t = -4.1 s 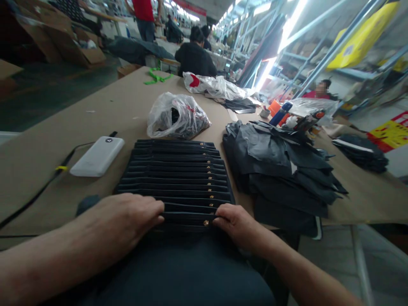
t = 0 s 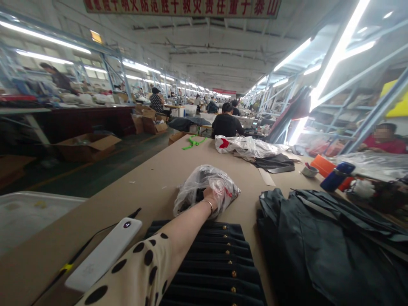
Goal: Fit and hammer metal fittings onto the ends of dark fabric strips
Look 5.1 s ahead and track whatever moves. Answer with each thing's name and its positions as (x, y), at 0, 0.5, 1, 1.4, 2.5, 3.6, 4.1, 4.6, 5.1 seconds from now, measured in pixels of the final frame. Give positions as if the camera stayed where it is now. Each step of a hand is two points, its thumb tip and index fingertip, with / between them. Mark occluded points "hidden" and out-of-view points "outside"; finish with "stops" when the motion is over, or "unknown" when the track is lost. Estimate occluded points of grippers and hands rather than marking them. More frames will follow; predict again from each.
bunch of small dark pull tabs with metal fittings: hidden hidden (179, 209) (195, 237) (208, 229) (207, 229) (207, 229) (208, 238) (208, 240)

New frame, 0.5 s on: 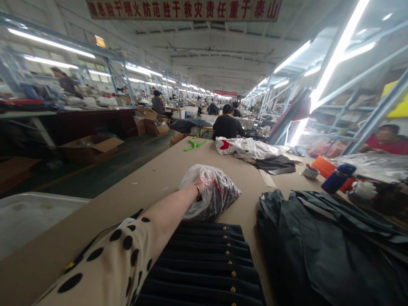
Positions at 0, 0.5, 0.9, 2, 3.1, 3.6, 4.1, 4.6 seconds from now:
bunch of small dark pull tabs with metal fittings: hidden (179, 211) (194, 238) (207, 230) (206, 230) (206, 231) (208, 240) (207, 242)

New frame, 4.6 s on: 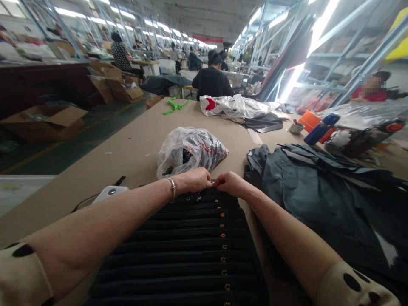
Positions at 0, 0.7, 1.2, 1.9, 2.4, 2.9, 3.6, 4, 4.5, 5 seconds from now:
bunch of small dark pull tabs with metal fittings: (194, 196) (190, 196) (197, 190) (198, 199) (192, 202) (193, 202) (196, 203) (191, 201) (192, 198) (194, 208)
left hand: (211, 187)/(207, 190) (205, 188)/(203, 191) (216, 171)/(218, 171) (218, 184)/(215, 188) (211, 189)/(209, 192) (213, 190)/(209, 194) (213, 190)/(212, 193) (210, 184)/(206, 189) (213, 181)/(207, 188) (217, 194)/(213, 198)
right hand: (220, 189)/(213, 189) (219, 189)/(215, 190) (210, 181)/(209, 177) (216, 189)/(215, 191) (220, 193)/(216, 193) (224, 194)/(219, 196) (223, 195)/(220, 195) (217, 190)/(216, 192) (210, 198)/(210, 197) (218, 191)/(218, 193)

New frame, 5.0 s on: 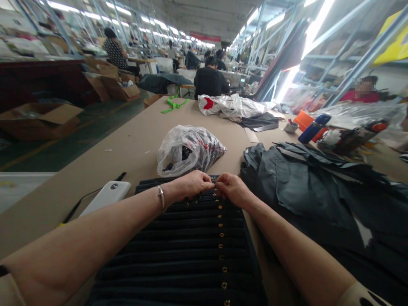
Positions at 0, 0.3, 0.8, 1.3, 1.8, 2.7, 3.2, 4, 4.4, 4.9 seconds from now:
bunch of small dark pull tabs with metal fittings: (193, 200) (192, 201) (191, 202) (189, 203) (192, 195) (195, 202) (195, 205) (195, 192) (196, 194) (198, 190)
left hand: (214, 187)/(211, 191) (212, 190)/(208, 194) (211, 192)/(207, 196) (207, 193)/(204, 196) (212, 178)/(208, 183) (216, 187)/(210, 193) (216, 196)/(210, 201) (210, 179)/(207, 186) (211, 176)/(208, 183) (209, 177)/(206, 182)
right hand: (216, 185)/(216, 187) (220, 191)/(215, 192) (220, 195)/(215, 195) (220, 194)/(216, 194) (185, 208)/(190, 201) (217, 191)/(217, 192) (222, 200)/(216, 200) (205, 203)/(205, 199) (203, 198)/(199, 196) (217, 198)/(211, 190)

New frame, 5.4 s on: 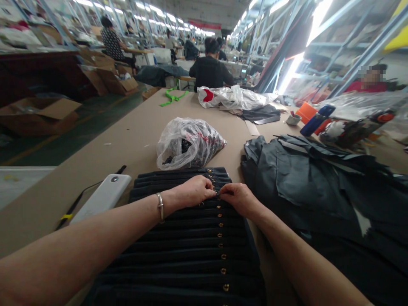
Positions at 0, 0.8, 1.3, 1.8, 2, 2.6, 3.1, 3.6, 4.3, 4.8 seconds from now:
bunch of small dark pull tabs with metal fittings: (200, 202) (200, 195) (198, 196) (195, 210) (195, 211) hidden hidden (183, 205) (194, 198) (197, 226)
left hand: (216, 194)/(212, 198) (212, 185)/(208, 191) (215, 183)/(207, 189) (222, 199)/(214, 203) (221, 201)/(215, 204) (215, 204)/(214, 207) (213, 205)/(211, 207) (205, 193)/(203, 195) (205, 176)/(202, 180) (216, 209)/(212, 212)
right hand: (222, 196)/(220, 198) (211, 196)/(212, 195) (208, 198)/(213, 197) (220, 204)/(223, 201) (222, 204)/(223, 205) (225, 205)/(218, 205) (226, 206)/(220, 206) (225, 204)/(222, 205) (206, 215)/(211, 218) (221, 214)/(226, 215)

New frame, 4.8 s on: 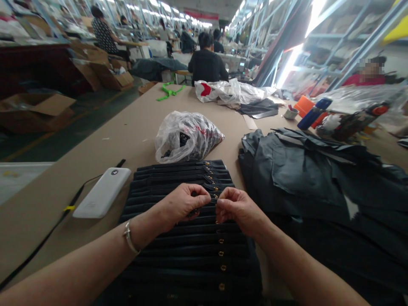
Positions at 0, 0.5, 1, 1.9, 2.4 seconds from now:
bunch of small dark pull tabs with metal fittings: (194, 212) hidden hidden (195, 203) (201, 198)
left hand: (213, 196)/(209, 201) (216, 198)/(212, 203) (211, 201)/(209, 207) (210, 178)/(211, 192) (208, 177)/(209, 187)
right hand: (218, 201)/(223, 203) (219, 198)/(219, 201) (223, 204)/(219, 205) (198, 205)/(201, 198) (202, 201)/(206, 198)

